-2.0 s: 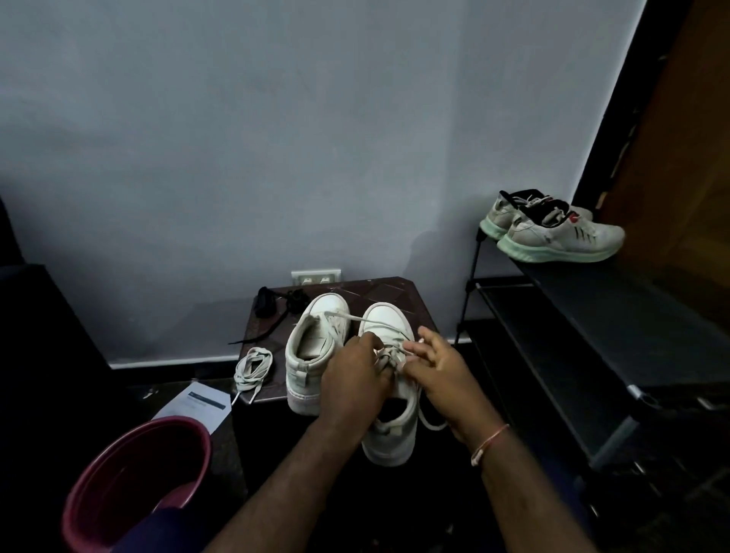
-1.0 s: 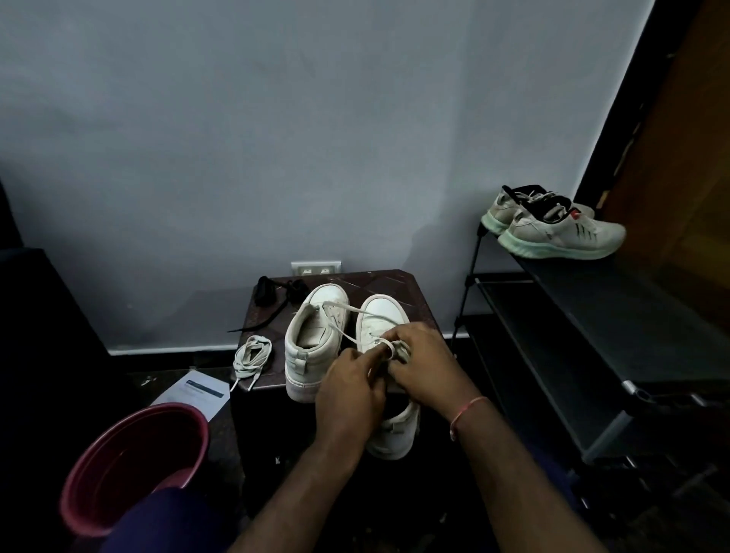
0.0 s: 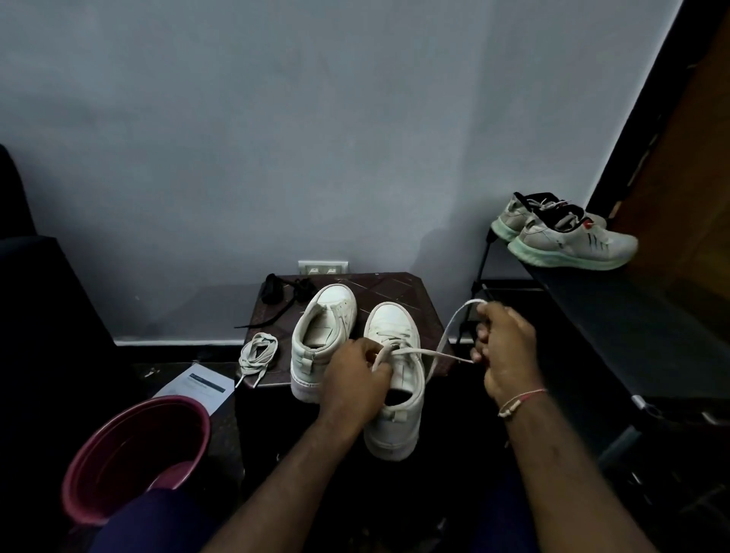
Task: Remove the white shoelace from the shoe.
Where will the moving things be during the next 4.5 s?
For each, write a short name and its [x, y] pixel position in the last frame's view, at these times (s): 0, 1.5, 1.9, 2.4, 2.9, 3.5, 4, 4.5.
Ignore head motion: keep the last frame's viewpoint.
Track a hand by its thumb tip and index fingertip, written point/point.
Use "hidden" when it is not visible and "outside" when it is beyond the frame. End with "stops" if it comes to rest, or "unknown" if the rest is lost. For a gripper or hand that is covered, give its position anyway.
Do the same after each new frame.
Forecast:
white shoelace: [433, 348] [408, 348] [401, 361] [401, 357] [410, 356] [419, 373] [405, 354] [414, 327]
left hand: [390, 356]/[387, 356] [394, 368]/[391, 347] [394, 371]/[388, 358] [393, 367]/[393, 355] [395, 365]/[395, 349] [396, 371]/[396, 357] stops
right hand: [478, 310]/[478, 316] [413, 300]/[415, 301] [388, 338]/[395, 337] [395, 343]/[380, 329] [414, 331]/[398, 312] [391, 355]/[378, 339] [403, 338]/[387, 319] [445, 273]/[451, 283]

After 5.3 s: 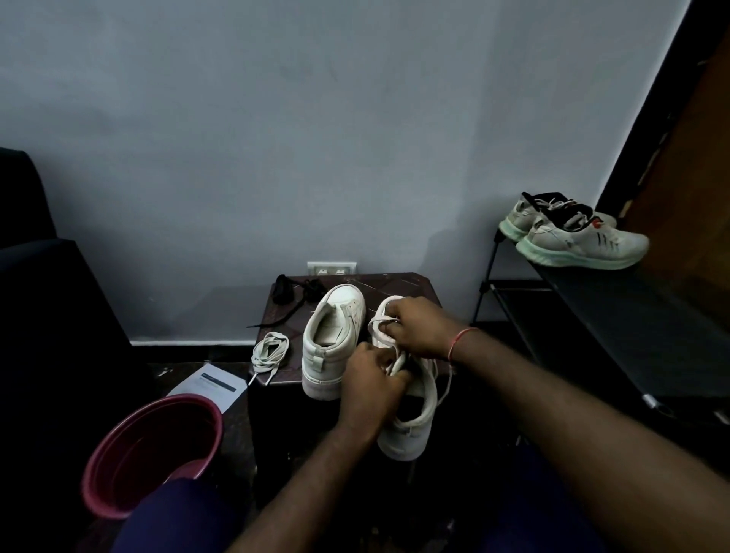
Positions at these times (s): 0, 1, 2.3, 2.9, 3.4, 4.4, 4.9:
white shoelace: [388, 331] [402, 324] [407, 340] [413, 337] [414, 340] [427, 335] [426, 341]
left hand: [407, 372]/[401, 366] [409, 377]/[408, 358] [401, 364]/[410, 338] [412, 341]/[410, 327] [395, 327]/[397, 334] [408, 319]/[411, 332] [416, 338]/[408, 328]
right hand: [378, 328]/[393, 332] [379, 233]/[383, 249] [421, 356]/[423, 335] [435, 346]/[435, 342] [428, 350]/[424, 328] [429, 348]/[437, 356] [433, 348]/[434, 354]

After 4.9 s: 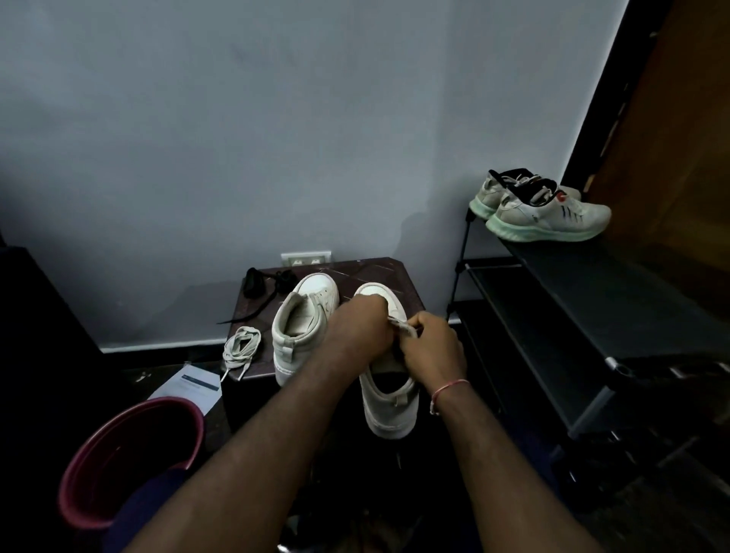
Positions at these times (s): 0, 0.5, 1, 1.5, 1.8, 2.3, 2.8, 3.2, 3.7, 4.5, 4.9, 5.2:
white shoelace: [397, 324] [385, 324] [380, 324] [371, 327] [389, 327] [371, 323] [388, 324] [354, 300] [391, 324] [351, 334] [389, 324] [390, 325]
left hand: [386, 321]/[379, 312] [377, 324]/[361, 333] [383, 324]/[364, 330] [380, 296]/[364, 316] [389, 320]/[366, 323] [370, 280]/[366, 305] [370, 317]/[369, 312] [326, 240]/[329, 247] [379, 321]/[366, 318] [308, 238]/[302, 243] [394, 326]/[376, 321] [377, 324]/[375, 316]

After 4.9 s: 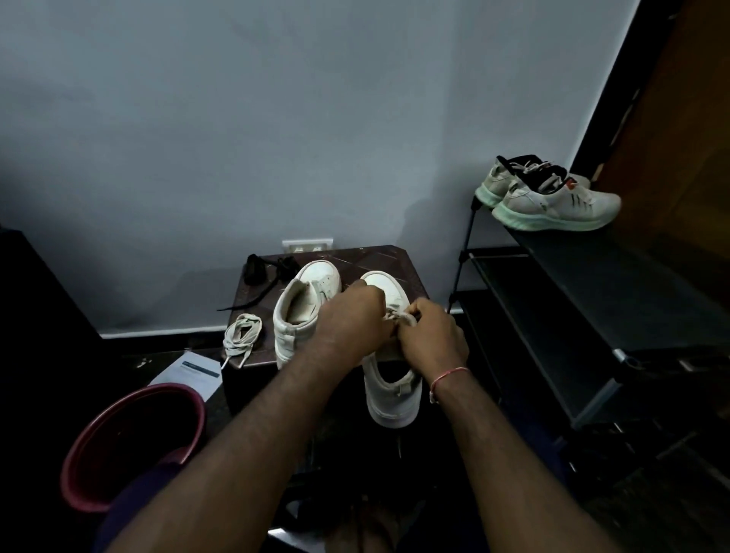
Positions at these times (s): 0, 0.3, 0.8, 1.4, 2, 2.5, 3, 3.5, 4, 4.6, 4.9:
white shoelace: [394, 312] [395, 314] [395, 314] [387, 306] [381, 307] [374, 304] [375, 306] [397, 289] [402, 280] [383, 314] [413, 278]
left hand: [398, 315]/[381, 310] [382, 312]/[379, 304] [379, 318]/[388, 323] [379, 300]/[374, 271] [367, 310]/[365, 292] [370, 309]/[375, 300] stops
right hand: [404, 321]/[406, 321] [403, 317]/[403, 322] [406, 321]/[404, 319] [404, 314]/[398, 308] [406, 317]/[390, 300] [380, 307]/[383, 309] [378, 307]/[377, 297] [410, 273]/[412, 258] [424, 248]/[417, 257] [381, 307]/[388, 302] [447, 217]/[442, 228]

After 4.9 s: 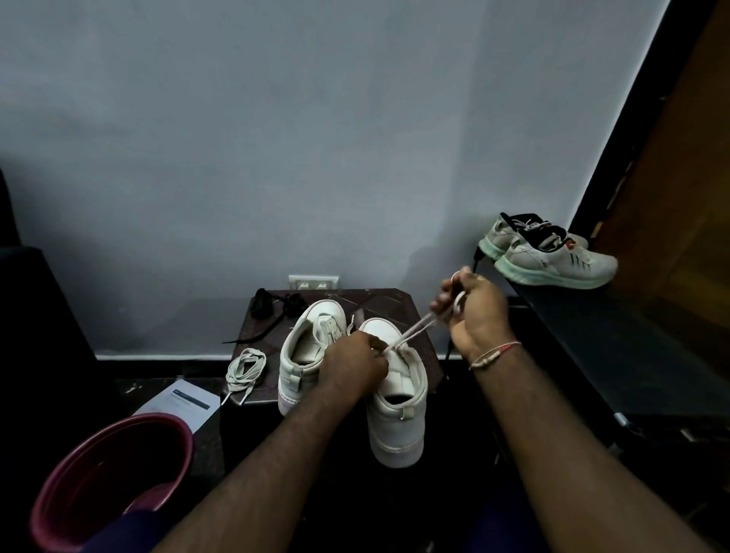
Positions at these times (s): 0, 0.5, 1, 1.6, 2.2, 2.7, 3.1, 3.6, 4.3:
white shoelace: [420, 327] [393, 338] [399, 337] [382, 349] [390, 349] [393, 349] [402, 327] [393, 353] [356, 319]
left hand: [380, 354]/[385, 343] [379, 358]/[382, 343] [381, 360]/[384, 340] [385, 360]/[373, 355] [379, 354]/[370, 342] [381, 352]/[378, 356] [389, 359]/[384, 349] [383, 362]/[381, 348] [395, 338]/[397, 336]
right hand: [455, 271]/[451, 281] [395, 318]/[399, 323] [400, 292]/[401, 310] [375, 315]/[381, 332] [398, 303]/[398, 313] [372, 297]/[389, 308] [373, 214]/[375, 231] [408, 378]/[407, 355] [414, 378]/[406, 359]

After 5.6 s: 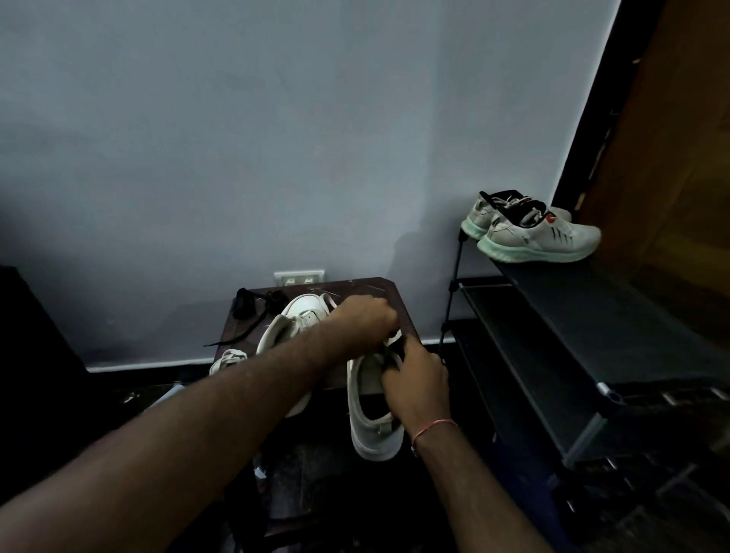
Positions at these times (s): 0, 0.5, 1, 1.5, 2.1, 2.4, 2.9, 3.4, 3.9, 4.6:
white shoelace: [331, 304] [332, 308] [364, 326] [381, 351] [346, 328] [379, 339] [348, 342] [367, 331] [375, 338] [345, 333]
left hand: [383, 324]/[389, 325] [386, 331]/[394, 322] [351, 266]/[360, 260] [387, 325]/[386, 326] [382, 329]/[399, 312] [375, 321]/[383, 317] [367, 313]/[382, 281] [367, 294]/[376, 290] [363, 327]/[357, 333] [360, 374]/[362, 340]
right hand: [391, 367]/[388, 347] [384, 362]/[387, 335] [390, 362]/[388, 356] [387, 364]/[386, 341] [392, 366]/[386, 347] [391, 362]/[386, 347] [388, 360]/[384, 350] [390, 359]/[387, 349] [383, 349]/[387, 344] [369, 350]/[356, 335]

